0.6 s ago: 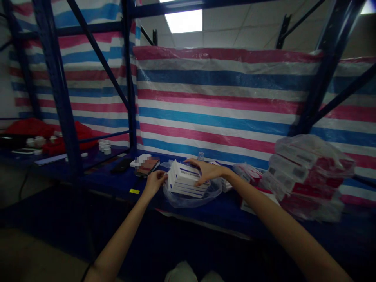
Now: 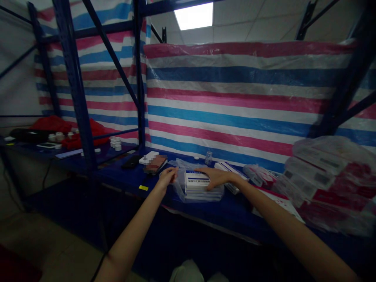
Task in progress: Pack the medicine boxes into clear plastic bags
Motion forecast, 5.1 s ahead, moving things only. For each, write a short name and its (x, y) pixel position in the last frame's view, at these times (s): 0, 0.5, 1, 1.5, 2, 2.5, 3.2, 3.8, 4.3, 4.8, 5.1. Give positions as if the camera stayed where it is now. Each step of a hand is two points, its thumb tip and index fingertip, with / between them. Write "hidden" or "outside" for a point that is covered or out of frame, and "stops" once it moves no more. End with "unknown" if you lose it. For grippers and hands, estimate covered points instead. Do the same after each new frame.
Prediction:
stack of white and blue medicine boxes: (201, 185) (205, 192) stops
clear plastic bag: (197, 186) (199, 188) (204, 186) (204, 186) (204, 186) stops
left hand: (181, 168)/(177, 173) (180, 191)/(178, 196) (195, 167)/(195, 170) (210, 174)/(207, 166) (205, 174)/(206, 169) (208, 173)/(209, 171) (202, 171)/(201, 181) (204, 175)/(204, 178) (204, 174)/(206, 173) stops
right hand: (207, 191)/(196, 170) (224, 188)/(222, 182) (221, 172)/(213, 163) (203, 170)/(201, 176) (207, 167)/(207, 173) (211, 171)/(209, 174) (208, 181)/(206, 182) (209, 177)/(203, 173) (210, 176)/(204, 171) (211, 177)/(207, 176) (210, 177)/(206, 174)

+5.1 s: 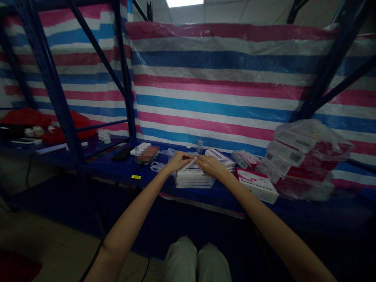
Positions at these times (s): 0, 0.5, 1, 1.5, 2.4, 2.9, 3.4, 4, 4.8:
stack of white and blue medicine boxes: (194, 177) (194, 177) (194, 177) (194, 177) (194, 177) (199, 166) (204, 155) (234, 136) (221, 148)
clear plastic bag: (194, 174) (193, 175) (193, 174) (192, 173) (192, 173) (197, 164) (203, 155) (234, 136) (221, 147)
left hand: (194, 160)/(196, 161) (193, 160)/(195, 162) (191, 157)/(191, 159) (192, 157)/(191, 158) (189, 156)/(191, 160) (184, 159)/(185, 162) (184, 162)/(184, 166) stops
right hand: (200, 163)/(196, 161) (198, 164)/(194, 161) (201, 169)/(197, 168) (203, 174)/(199, 174) (202, 174)/(200, 175) unknown

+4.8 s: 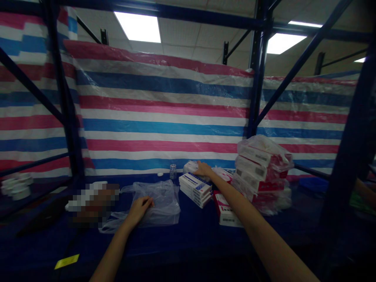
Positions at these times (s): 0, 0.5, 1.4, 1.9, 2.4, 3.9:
clear plastic bag: (153, 204) (153, 204) (153, 204) (153, 213) (152, 229) (163, 221)
right hand: (193, 174)/(198, 164) (193, 173)/(198, 166) (183, 206)/(185, 182) unknown

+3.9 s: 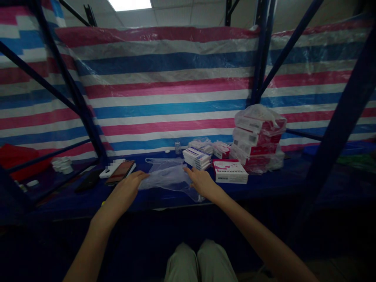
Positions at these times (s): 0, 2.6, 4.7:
clear plastic bag: (169, 179) (168, 177) (176, 176)
left hand: (137, 182)/(150, 175) (153, 192)/(163, 177) (170, 181)/(176, 169)
right hand: (190, 183)/(184, 167) (190, 182)/(172, 174) (179, 170)/(170, 164)

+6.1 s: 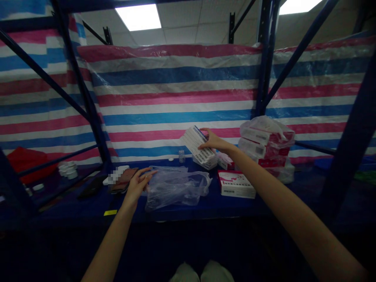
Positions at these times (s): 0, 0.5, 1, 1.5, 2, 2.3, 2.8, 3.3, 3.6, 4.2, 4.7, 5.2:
stack of white and blue medicine boxes: (197, 143) (167, 169) (172, 174) (173, 173) (173, 171) (171, 180) (169, 186) (170, 186) (173, 189) stops
clear plastic bag: (175, 189) (175, 196) (175, 196) (175, 196) (173, 197) (171, 196) (171, 193) (171, 193) (172, 191) (175, 190) (175, 189) (174, 187)
left hand: (154, 174)/(152, 169) (157, 180)/(153, 169) (158, 175)/(156, 172) (157, 179)/(158, 173) (160, 180)/(159, 184) (153, 170)/(158, 176) (157, 172)/(156, 179) (157, 169)/(159, 169) (157, 172)/(159, 168) (164, 176)/(164, 169) (163, 175)/(165, 171) (163, 178)/(163, 165)
right hand: (199, 148)/(199, 129) (175, 183)/(172, 152) (182, 187)/(178, 160) (184, 187)/(183, 164) (185, 184)/(186, 162) (185, 191)/(181, 168) (182, 193)/(172, 174) (179, 191)/(171, 173) (194, 187)/(188, 169) (193, 176)/(195, 179) (194, 174)/(198, 178) (191, 167)/(192, 171)

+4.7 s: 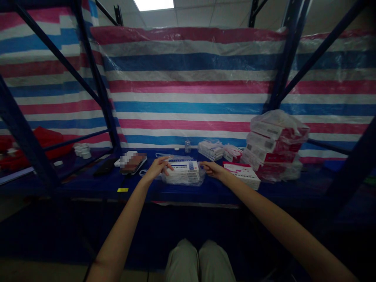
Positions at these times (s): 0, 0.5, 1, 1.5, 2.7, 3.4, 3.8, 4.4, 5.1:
stack of white and blue medicine boxes: (183, 171) (183, 171) (183, 171) (183, 171) (183, 171) (183, 171) (183, 171) (183, 171) (176, 170)
clear plastic bag: (183, 174) (182, 172) (179, 170) (181, 169) (183, 168) (181, 170) (181, 171) (175, 167) (175, 169)
left hand: (171, 161)/(173, 157) (171, 163)/(171, 152) (156, 160)/(157, 163) (187, 147)/(188, 149) (189, 160)/(184, 145) (179, 151)/(181, 160) (180, 159)/(182, 161) (165, 158)/(165, 159) (159, 160)/(161, 161)
right hand: (200, 163)/(203, 167) (197, 156)/(198, 160) (211, 164)/(211, 166) (178, 161)/(178, 148) unknown

